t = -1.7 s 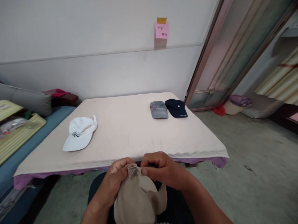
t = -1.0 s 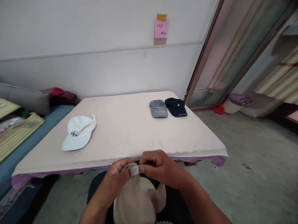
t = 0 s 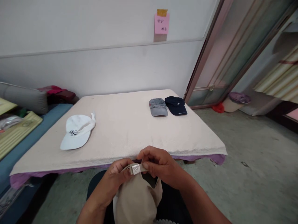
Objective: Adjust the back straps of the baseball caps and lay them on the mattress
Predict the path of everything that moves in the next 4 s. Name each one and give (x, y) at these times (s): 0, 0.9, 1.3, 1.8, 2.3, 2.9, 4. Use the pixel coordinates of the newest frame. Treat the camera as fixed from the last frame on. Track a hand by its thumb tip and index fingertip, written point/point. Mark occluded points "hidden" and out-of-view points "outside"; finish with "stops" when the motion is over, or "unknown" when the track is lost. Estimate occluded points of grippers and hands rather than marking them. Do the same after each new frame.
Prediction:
beige baseball cap: (136, 198) (139, 198) (142, 200) stops
right hand: (143, 165)/(138, 160) (147, 162)/(149, 167) (141, 166)/(145, 170) (143, 166)/(140, 163) (140, 164)/(139, 161) (142, 164)/(138, 163) (142, 170)/(138, 166)

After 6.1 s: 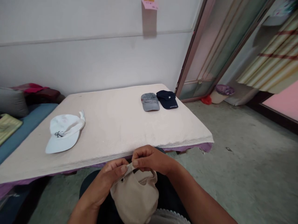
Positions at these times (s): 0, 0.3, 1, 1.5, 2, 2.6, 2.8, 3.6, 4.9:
beige baseball cap: (135, 195) (136, 193) (132, 164) (120, 150) (127, 130) (133, 104) stops
white CK baseball cap: (64, 133) (64, 133) (64, 133) (64, 133) (64, 133) (64, 133) (64, 133) (64, 133) (63, 125)
left hand: (128, 166)/(130, 170) (126, 162)/(124, 168) (105, 164)/(109, 162) (98, 141)/(105, 139) (108, 132)/(112, 132) (117, 134)/(118, 138) (118, 134)/(119, 138) (72, 152)/(70, 150) (61, 140)/(58, 141)
right hand: (132, 164)/(137, 167) (132, 158)/(135, 164) (147, 134)/(148, 139) (149, 148)/(139, 147) (142, 127)/(139, 123) (140, 107)/(142, 106) (140, 107)/(142, 106) (140, 120)/(140, 119) (139, 119)/(139, 118)

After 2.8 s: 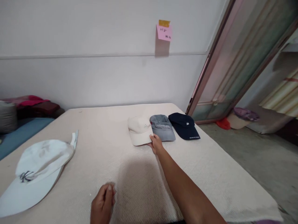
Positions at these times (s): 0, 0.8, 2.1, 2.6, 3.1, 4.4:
white CK baseball cap: (38, 170) (38, 170) (23, 171) outside hidden hidden
left hand: (114, 187)/(115, 192) (29, 219)/(25, 217) (3, 210)/outside unknown
right hand: (150, 135)/(151, 133) (149, 156)/(148, 153) (148, 154)/(147, 151) (158, 204)/(140, 200) unknown

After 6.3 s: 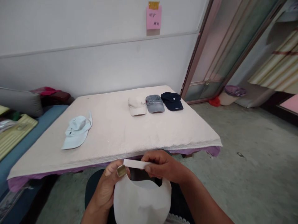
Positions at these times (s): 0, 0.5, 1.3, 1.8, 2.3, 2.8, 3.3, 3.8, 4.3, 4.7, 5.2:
white CK baseball cap: (142, 199) (143, 201) (142, 200) (142, 198) (142, 197) (140, 196) (141, 193) (143, 190) (146, 189) stops
left hand: (124, 169)/(126, 168) (122, 169)/(123, 173) (126, 165)/(128, 174) (129, 165)/(130, 171) (135, 166)/(134, 159) (130, 161)/(129, 168) (128, 165)/(123, 173) (128, 159)/(127, 169) (132, 164)/(127, 171) stops
right hand: (145, 168)/(145, 170) (142, 167)/(141, 173) (142, 168)/(139, 172) (141, 165)/(140, 169) (138, 163)/(132, 160) (136, 170)/(134, 164) (139, 169)/(136, 164) (140, 168)/(136, 163) (146, 154)/(145, 153) (139, 171)/(135, 161) (141, 168)/(136, 162)

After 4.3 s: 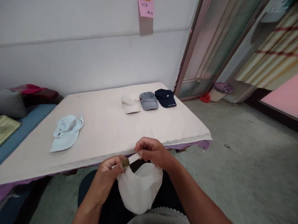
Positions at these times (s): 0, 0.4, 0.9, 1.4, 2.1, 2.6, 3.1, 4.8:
white CK baseball cap: (140, 187) (138, 189) (140, 189) (139, 190) (140, 190) (139, 187) (132, 161) (177, 122)
left hand: (125, 163)/(120, 171) (127, 162)/(123, 170) (127, 162)/(121, 170) (127, 162)/(126, 169) (122, 166)/(125, 167) (120, 158)/(121, 160) (118, 140)/(121, 137) (60, 146)/(64, 145)
right hand: (139, 152)/(138, 151) (132, 169)/(128, 160) (134, 167)/(129, 161) (143, 162)/(137, 156) (146, 153)/(144, 150) (145, 149)/(143, 148) (168, 159)/(165, 154) unknown

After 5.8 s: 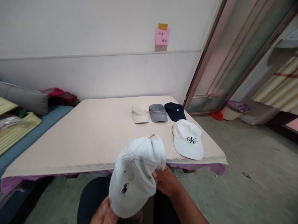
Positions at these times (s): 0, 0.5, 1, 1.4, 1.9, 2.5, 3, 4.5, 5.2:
pale blue Polo baseball cap: (136, 175) (131, 195) (143, 198) (145, 194) (148, 203) (153, 201) (155, 202) (143, 208) (144, 210)
left hand: (107, 199)/(115, 192) (112, 183)/(114, 177) (122, 189)/(128, 176) (125, 174)/(125, 169) (136, 184)/(137, 183) (140, 173)/(138, 177) (136, 176)/(136, 178) (129, 178)/(132, 175) (137, 181)/(136, 181)
right hand: (153, 175)/(147, 166) (148, 192)/(145, 189) (160, 176)/(155, 173) (164, 171)/(161, 168) (152, 178)/(150, 177) (150, 170)/(149, 174) (164, 159)/(157, 161) (145, 180)/(145, 189) (144, 184)/(147, 192)

